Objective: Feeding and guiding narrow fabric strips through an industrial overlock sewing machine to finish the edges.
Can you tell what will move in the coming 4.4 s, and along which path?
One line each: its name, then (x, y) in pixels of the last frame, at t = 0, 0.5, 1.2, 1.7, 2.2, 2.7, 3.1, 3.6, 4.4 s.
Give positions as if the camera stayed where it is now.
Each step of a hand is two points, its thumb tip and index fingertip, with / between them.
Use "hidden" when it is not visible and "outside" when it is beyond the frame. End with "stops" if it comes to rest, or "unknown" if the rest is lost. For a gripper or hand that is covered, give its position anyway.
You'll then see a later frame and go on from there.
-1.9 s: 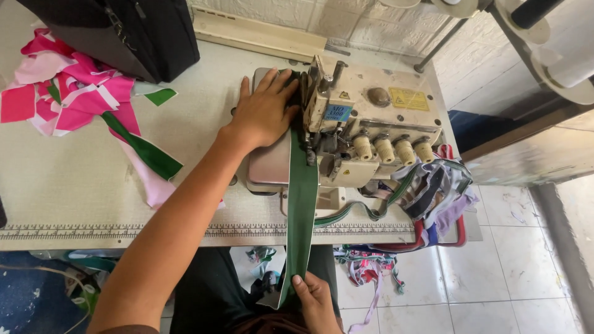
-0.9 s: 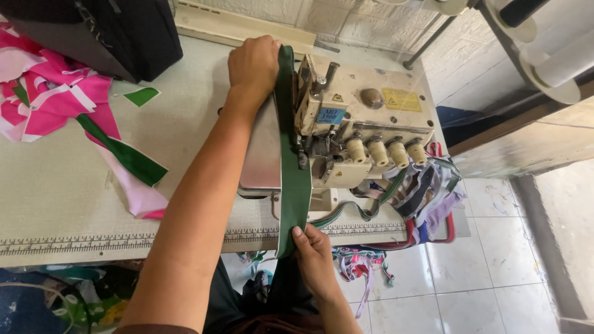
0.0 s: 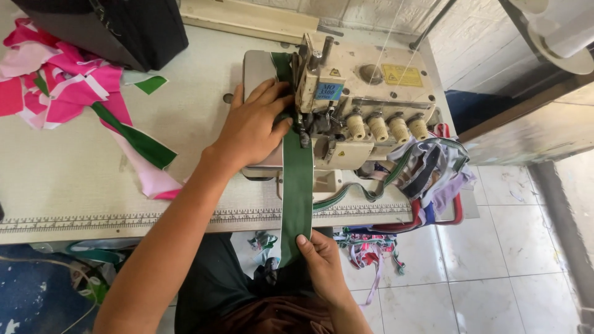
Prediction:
long green fabric strip with pale backing: (297, 167) (296, 156) (290, 127) (287, 106) (288, 98) (238, 145) (270, 201) (269, 201) (291, 236)
left hand: (291, 119)/(296, 98) (287, 92)/(291, 70) (284, 49)/(284, 46) (294, 152)/(284, 125) (285, 72)/(291, 54) (211, 147)/(211, 141) (310, 296)/(318, 286) (308, 266)/(314, 254) (269, 137)/(271, 137)
right hand: (299, 237)/(287, 243) (297, 215)/(289, 230) (305, 179)/(295, 196) (317, 182)/(306, 189) (312, 192)/(305, 198) (294, 193)/(283, 188) (375, 174)/(373, 184) (331, 268)/(323, 260) (311, 331)/outside

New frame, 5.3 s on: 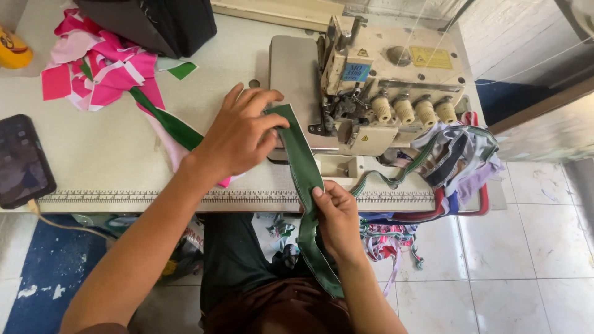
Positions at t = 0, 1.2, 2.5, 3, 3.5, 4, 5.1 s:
long green fabric strip with pale backing: (309, 195) (330, 204) (327, 187) (325, 169) (327, 160) (323, 160) (320, 141)
left hand: (277, 130)/(282, 128) (323, 151)/(325, 131) (320, 121)/(318, 101) (314, 82)/(318, 65) (320, 110)/(320, 96) (316, 103)/(319, 78) unknown
right hand: (315, 189)/(309, 186) (335, 218)/(329, 219) (329, 209)/(322, 213) (328, 179)/(321, 185) (328, 203)/(321, 211) (320, 228)/(310, 239) (315, 206)/(308, 214)

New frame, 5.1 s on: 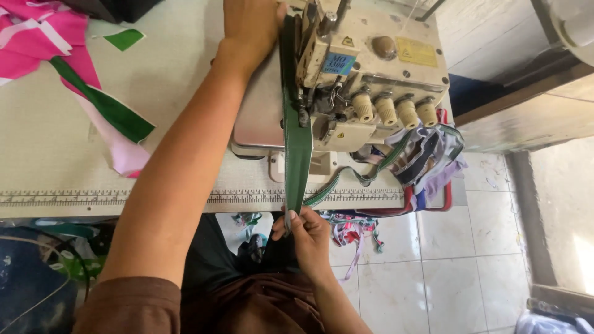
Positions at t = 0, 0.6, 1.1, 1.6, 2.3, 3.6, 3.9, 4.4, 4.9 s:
long green fabric strip with pale backing: (297, 139) (300, 149) (302, 138) (301, 130) (303, 151) (300, 142) (303, 142) (300, 127) (294, 126)
right hand: (289, 212)/(281, 220) (286, 234)/(287, 242) (294, 217)/(290, 218) (300, 184)/(296, 185) (293, 250)/(280, 260) (298, 210)/(283, 234) (300, 214)/(285, 237) (298, 181)/(286, 202) (303, 165)/(289, 179)

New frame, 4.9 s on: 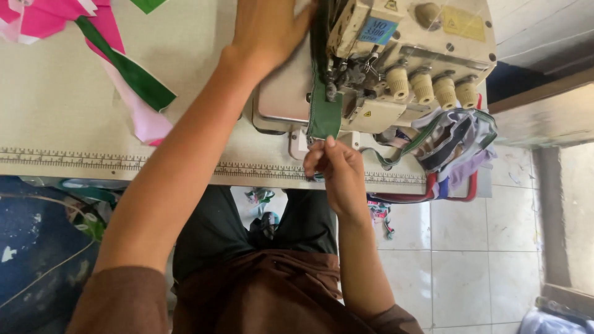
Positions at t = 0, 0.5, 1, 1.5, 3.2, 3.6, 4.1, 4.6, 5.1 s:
long green fabric strip with pale backing: (323, 97) (329, 93) (325, 88) (319, 42) (206, 85) (170, 116) (169, 118) (171, 115) (192, 119)
left hand: (314, 14)/(314, 12) (334, 111)/(332, 66) (319, 62)/(322, 45) (259, 6)/(257, 1) unknown
right hand: (329, 140)/(313, 154) (343, 152)/(335, 158) (341, 154)/(334, 159) (343, 155)/(334, 156) (340, 136)/(337, 121) (355, 129)/(336, 138) (343, 115)/(338, 123) (360, 122)/(352, 130) (364, 154)/(360, 157)

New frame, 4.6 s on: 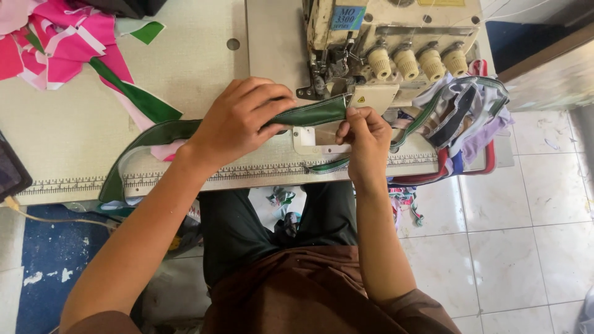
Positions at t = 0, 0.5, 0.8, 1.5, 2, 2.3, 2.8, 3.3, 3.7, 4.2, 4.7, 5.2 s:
long green fabric strip with pale backing: (172, 131) (183, 130) (181, 134) (412, 250) (363, 231) (359, 227) (343, 214) (318, 165) (320, 154) (324, 158) (321, 161) (330, 156)
left hand: (287, 123)/(292, 107) (329, 147)/(339, 109) (332, 177)/(353, 161) (399, 232)/(435, 199) (361, 213)/(399, 200) (360, 196)/(368, 165) (350, 191)/(345, 192) (334, 122)/(332, 128) (326, 100)/(323, 99) (325, 100)/(321, 100) (327, 99)/(317, 101) (321, 102)/(315, 103)
right hand: (350, 109)/(344, 118) (349, 138)/(347, 142) (355, 164)/(351, 167) (434, 247)/(414, 229) (381, 210)/(369, 212) (370, 201)/(372, 201) (347, 195)/(359, 187) (336, 126)/(336, 119) (336, 100)/(339, 96) (333, 94)/(331, 90) (340, 96)/(340, 95) (329, 159)/(334, 151)

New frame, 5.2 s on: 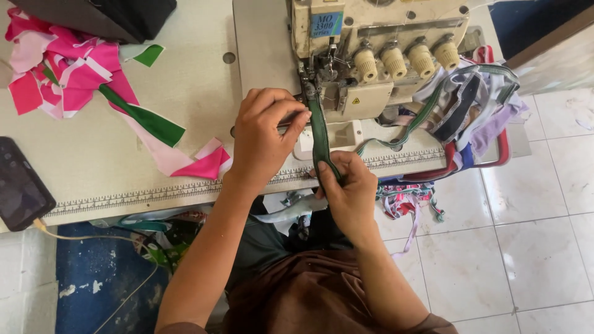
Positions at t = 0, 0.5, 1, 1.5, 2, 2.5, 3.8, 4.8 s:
long green fabric strip with pale backing: (322, 162) (324, 158) (313, 161) (312, 145) (332, 172) (320, 167) (323, 158) (322, 154)
left hand: (308, 109)/(302, 111) (300, 112)/(300, 110) (319, 168)/(320, 168) (319, 167)/(325, 172) (328, 195)/(333, 192) (321, 186)/(323, 179) (320, 189)/(323, 185) (319, 200)/(326, 189)
right hand: (323, 165)/(327, 156) (323, 161)/(326, 159) (311, 216)/(316, 214) (311, 151)/(305, 154) (329, 150)/(322, 161) (317, 137)/(310, 152) (313, 158)/(310, 168) (314, 152)/(311, 163)

